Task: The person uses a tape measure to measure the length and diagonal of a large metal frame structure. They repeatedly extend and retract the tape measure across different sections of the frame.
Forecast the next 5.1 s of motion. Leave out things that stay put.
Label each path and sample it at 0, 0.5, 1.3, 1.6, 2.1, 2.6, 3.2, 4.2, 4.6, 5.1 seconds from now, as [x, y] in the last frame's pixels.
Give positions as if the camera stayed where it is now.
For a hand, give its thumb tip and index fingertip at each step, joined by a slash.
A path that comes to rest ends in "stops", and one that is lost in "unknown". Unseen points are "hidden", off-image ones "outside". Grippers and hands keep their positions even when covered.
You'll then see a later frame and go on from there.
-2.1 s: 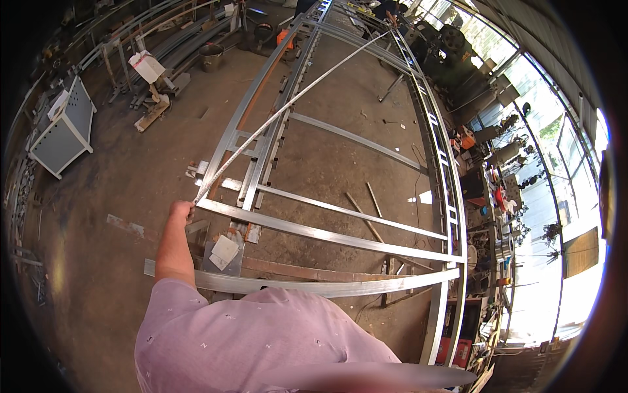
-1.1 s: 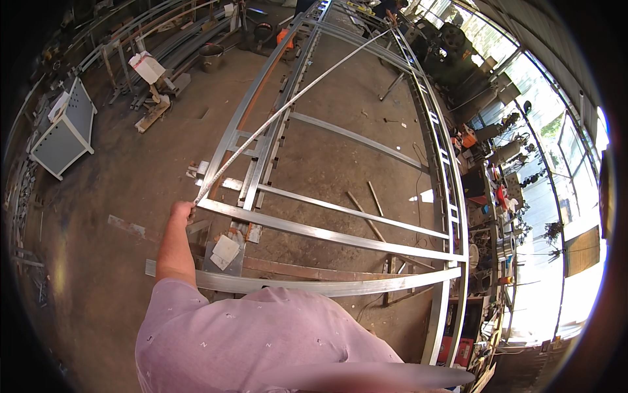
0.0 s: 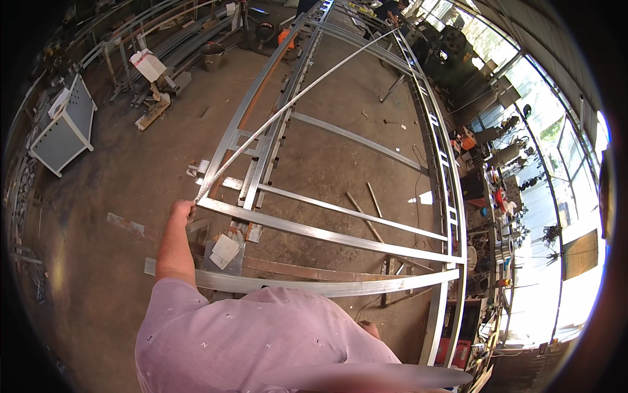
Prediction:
long white tape measure: [287, 105] [288, 105] [286, 109] [275, 115] [278, 118] [284, 109] stops
right hand: [354, 325]/[355, 326] [447, 334]/[458, 287] outside outside/[427, 380] outside/[412, 372] outside/[443, 392] [410, 372]/[421, 329] [335, 316]/[337, 303] [330, 319]/[331, 311] [332, 319]/[333, 313]

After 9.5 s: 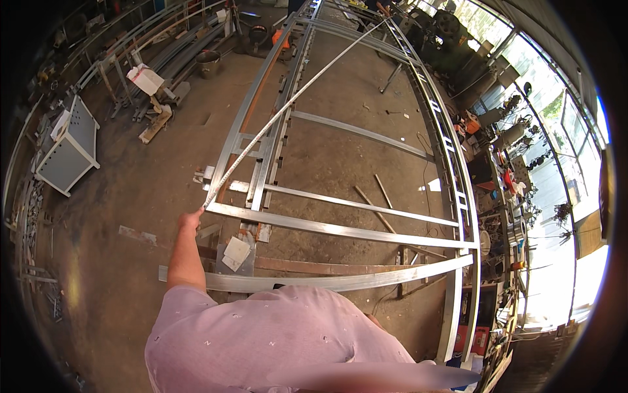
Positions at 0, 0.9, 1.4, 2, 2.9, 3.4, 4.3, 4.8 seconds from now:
long white tape measure: [286, 106] [282, 106] [307, 91] stops
left hand: [203, 208]/[198, 219] [200, 208]/[195, 219] [209, 183]/[196, 187] [354, 35]/[333, 5] [310, 281]/[303, 266] [306, 289]/[300, 271] [336, 300]/[320, 280] [341, 298]/[322, 281]
right hand: [356, 320]/[353, 318] [351, 312]/[353, 309] [345, 316]/[347, 315] [349, 319]/[351, 318] [427, 289]/[429, 288] [454, 257]/[460, 259] [458, 251]/[464, 250] [458, 250]/[464, 249]

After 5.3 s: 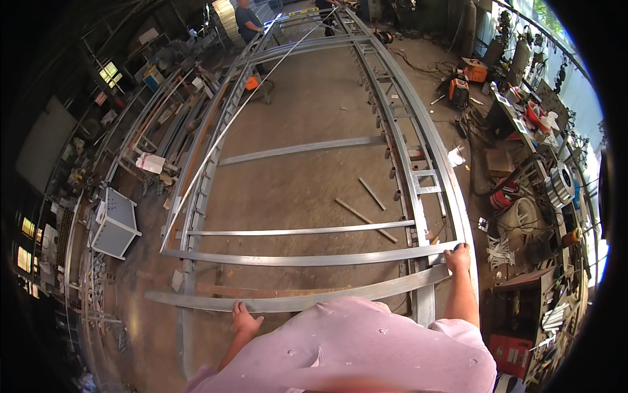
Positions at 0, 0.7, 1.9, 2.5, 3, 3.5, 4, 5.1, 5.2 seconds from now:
left hand: [262, 319]/[241, 302] [262, 318]/[241, 302] [262, 317]/[241, 302] [264, 316]/[242, 303] [264, 316]/[242, 304] [262, 315]/[240, 303] [253, 316]/[233, 303] stops
right hand: [447, 252]/[459, 248] [449, 255]/[462, 248] [450, 251]/[462, 247] [451, 251]/[462, 249] [449, 253]/[460, 249] [435, 246]/[445, 240] [457, 238]/[455, 244] [457, 240]/[455, 238] [457, 240]/[455, 238]

